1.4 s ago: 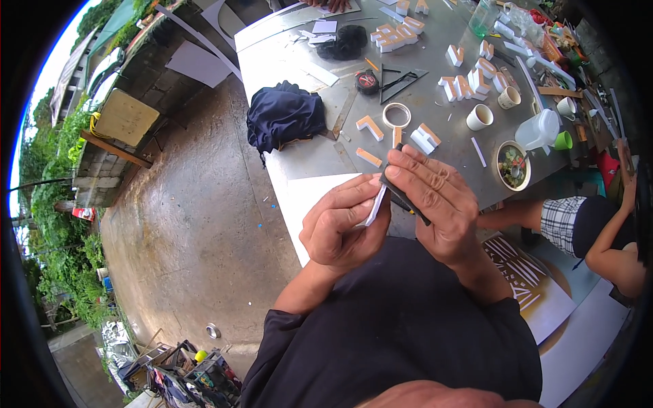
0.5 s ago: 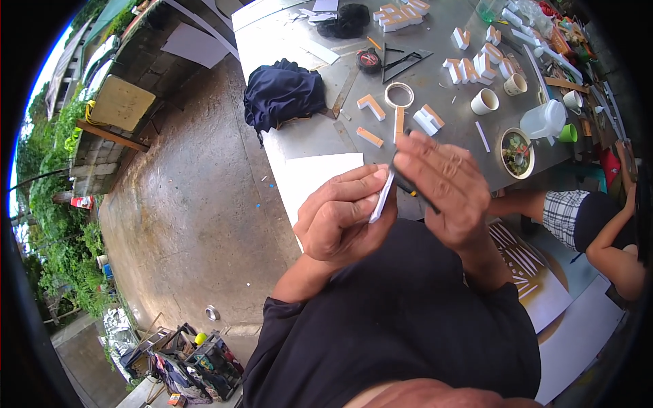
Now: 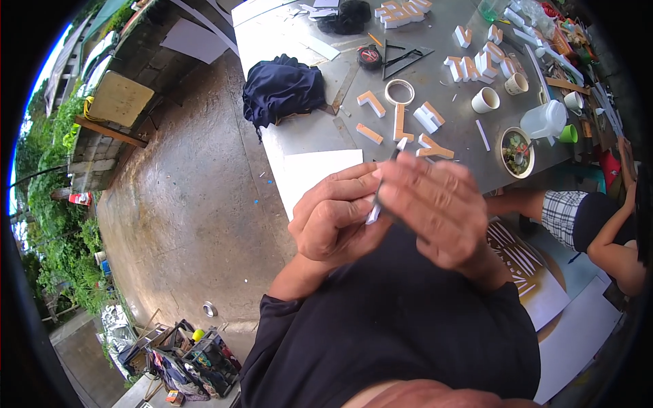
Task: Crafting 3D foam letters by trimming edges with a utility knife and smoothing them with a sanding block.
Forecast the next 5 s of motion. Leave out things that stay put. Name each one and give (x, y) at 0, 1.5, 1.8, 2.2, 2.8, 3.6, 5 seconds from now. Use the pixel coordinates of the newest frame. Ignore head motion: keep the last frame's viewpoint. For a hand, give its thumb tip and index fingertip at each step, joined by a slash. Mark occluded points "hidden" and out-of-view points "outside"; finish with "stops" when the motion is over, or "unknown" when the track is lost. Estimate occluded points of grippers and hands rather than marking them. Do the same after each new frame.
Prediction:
white foam strip: (379, 200) (384, 155) (374, 194) (365, 191) (375, 142) (338, 151) (421, 170)
dark gray sanding block: (388, 173) (387, 224) (410, 179) (396, 194) (365, 159) (419, 176) (449, 185)
left hand: (395, 191)/(363, 199) (390, 188)/(359, 192) (396, 203)/(358, 199) (385, 183)/(350, 184) (376, 182)/(343, 174) (333, 151)/(303, 125) (407, 190)/(402, 175)
right hand: (410, 203)/(391, 184) (415, 202)/(374, 176) (415, 175)/(381, 146) (410, 198)/(369, 175) (394, 208)/(357, 192) (416, 187)/(411, 173) (441, 193)/(435, 180)

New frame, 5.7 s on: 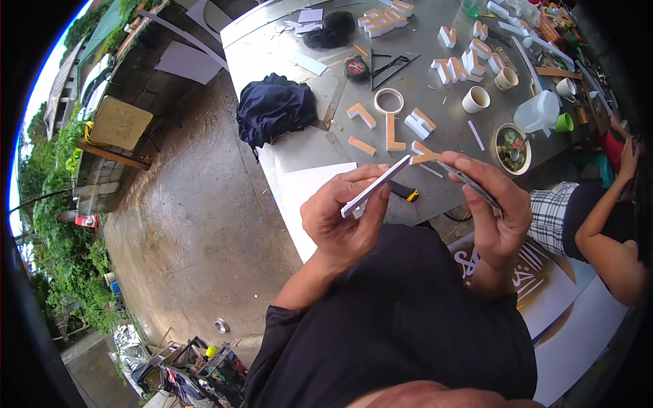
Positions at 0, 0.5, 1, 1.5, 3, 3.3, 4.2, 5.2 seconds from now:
white foam strip: (377, 185) (373, 206) (359, 208) (351, 224) (348, 198) (322, 186) (350, 213) (356, 239)
dark gray sanding block: (470, 185) (406, 192) (397, 199) (380, 225) (380, 177) (434, 125) (382, 195) (450, 222)
left hand: (384, 186)/(373, 179) (392, 182)/(375, 186) (380, 185)/(359, 192) (377, 185)/(358, 197) (363, 172)/(344, 183) (343, 175)/(320, 187) (368, 185)/(344, 195) (369, 214)/(336, 239)
right hand: (465, 186)/(457, 160) (422, 188)/(398, 155) (404, 197)/(382, 170) (399, 200)/(368, 170) (403, 183)/(364, 152) (440, 128)/(416, 89) (402, 184)/(366, 154) (435, 224)/(444, 197)

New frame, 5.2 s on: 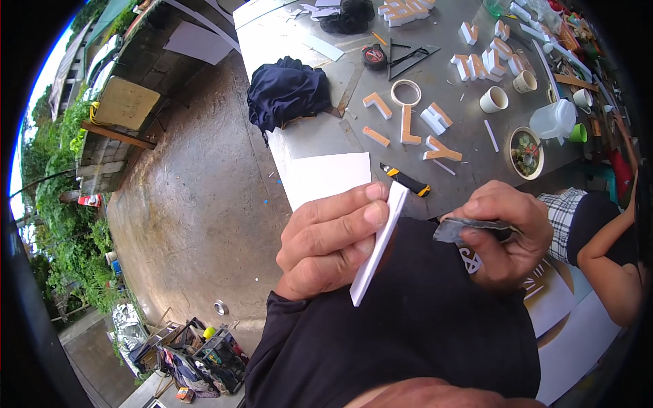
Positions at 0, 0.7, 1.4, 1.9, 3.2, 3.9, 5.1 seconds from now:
white foam strip: (380, 243) (359, 259) (350, 189) (378, 183) (444, 237) (402, 215) (408, 194)
dark gray sanding block: (473, 231) (457, 247) (450, 247) (480, 223) (463, 216) (463, 189) (435, 191)
left hand: (394, 217)/(359, 242) (383, 255)/(343, 250) (341, 211)/(343, 180) (352, 188)/(397, 160) (448, 244)/(451, 215) (411, 221)/(386, 201) (408, 183)/(398, 181)
right hand: (457, 230)/(470, 205) (439, 252)/(445, 229) (435, 256)/(439, 232) (473, 229)/(474, 207) (442, 230)/(442, 224) (454, 198)/(451, 186) (438, 184)/(424, 158)

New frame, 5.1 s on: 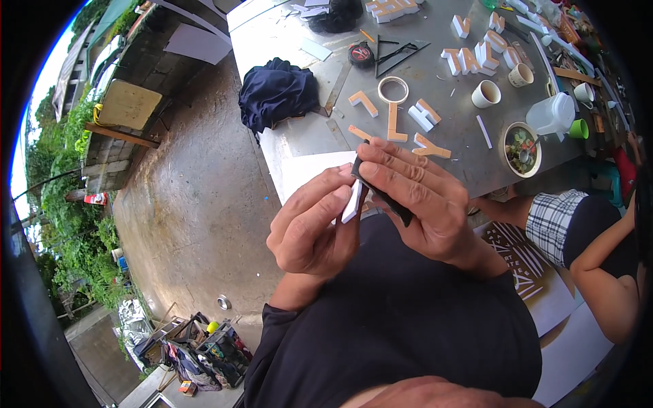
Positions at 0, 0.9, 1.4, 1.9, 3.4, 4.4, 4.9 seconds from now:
white foam strip: (354, 199) (339, 184) (325, 199) (339, 175) (310, 165) (330, 136) (344, 149)
dark gray sanding block: (383, 195) (365, 195) (359, 208) (360, 172) (409, 118) (385, 155) (375, 153)
left hand: (358, 187)/(338, 187) (337, 173)/(328, 169) (342, 174)/(330, 169) (342, 170)/(329, 165) (311, 169)/(280, 167) (338, 144)/(319, 132) (355, 148)/(340, 145)
right hand: (390, 187)/(366, 162) (376, 181)/(340, 156) (380, 182)/(338, 147) (383, 180)/(339, 147) (408, 127)/(398, 97) (398, 155)/(373, 120) (391, 152)/(360, 120)

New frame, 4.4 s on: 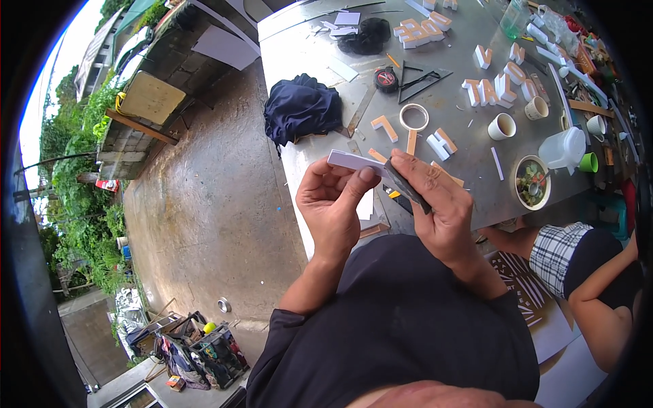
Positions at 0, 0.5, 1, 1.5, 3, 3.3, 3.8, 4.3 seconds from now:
white foam strip: (357, 163) (368, 176) (371, 180) (373, 185) (401, 187) (391, 185) (374, 187) (381, 198)
dark gray sanding block: (405, 186) (396, 183) (388, 205) (452, 176) (420, 161) (418, 173) (441, 156) (406, 192)
left hand: (363, 172)/(347, 158) (377, 176)/(365, 173) (376, 178)/(364, 172) (364, 184)/(362, 159) (394, 209)/(388, 180) (380, 201)/(371, 182) (377, 191)/(367, 183) (387, 188)/(376, 184)
right hand: (416, 186)/(398, 154) (410, 183)/(386, 152) (409, 186)/(383, 155) (446, 173)/(437, 149) (418, 186)/(410, 170) (418, 179)/(408, 172) (438, 166)/(445, 137) (425, 195)/(406, 173)

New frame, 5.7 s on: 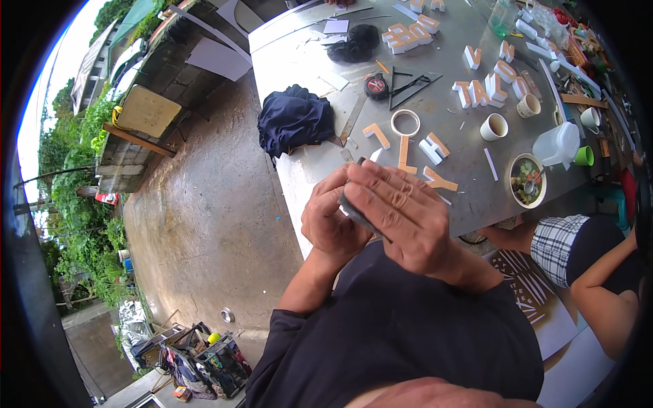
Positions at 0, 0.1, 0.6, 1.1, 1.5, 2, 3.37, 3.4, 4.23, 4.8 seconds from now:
white foam strip: (375, 157) (349, 206) (346, 194) (336, 205) (364, 154) (357, 164) (296, 265) (295, 266) (257, 283) (251, 258)
dark gray sanding block: (356, 212) (367, 200) (368, 183) (348, 199) (337, 215) (326, 234) (324, 256) (321, 259) (265, 274) (241, 308)
left hand: (367, 186)/(347, 186) (364, 189)/(345, 189) (360, 183)/(340, 186) (360, 183)/(333, 187) (365, 190)/(335, 188) (356, 192)/(328, 194) (312, 259)/(288, 265) (312, 260)/(288, 267) (272, 280)/(246, 284) (261, 275)/(240, 281)
right hand: (382, 202)/(355, 179) (380, 189)/(353, 160) (382, 185)/(358, 157) (372, 195)/(350, 166) (362, 201)/(333, 174) (361, 202)/(329, 179) (351, 254)/(310, 235) (346, 258)/(305, 239) (282, 285)/(249, 271) (262, 282)/(232, 270)

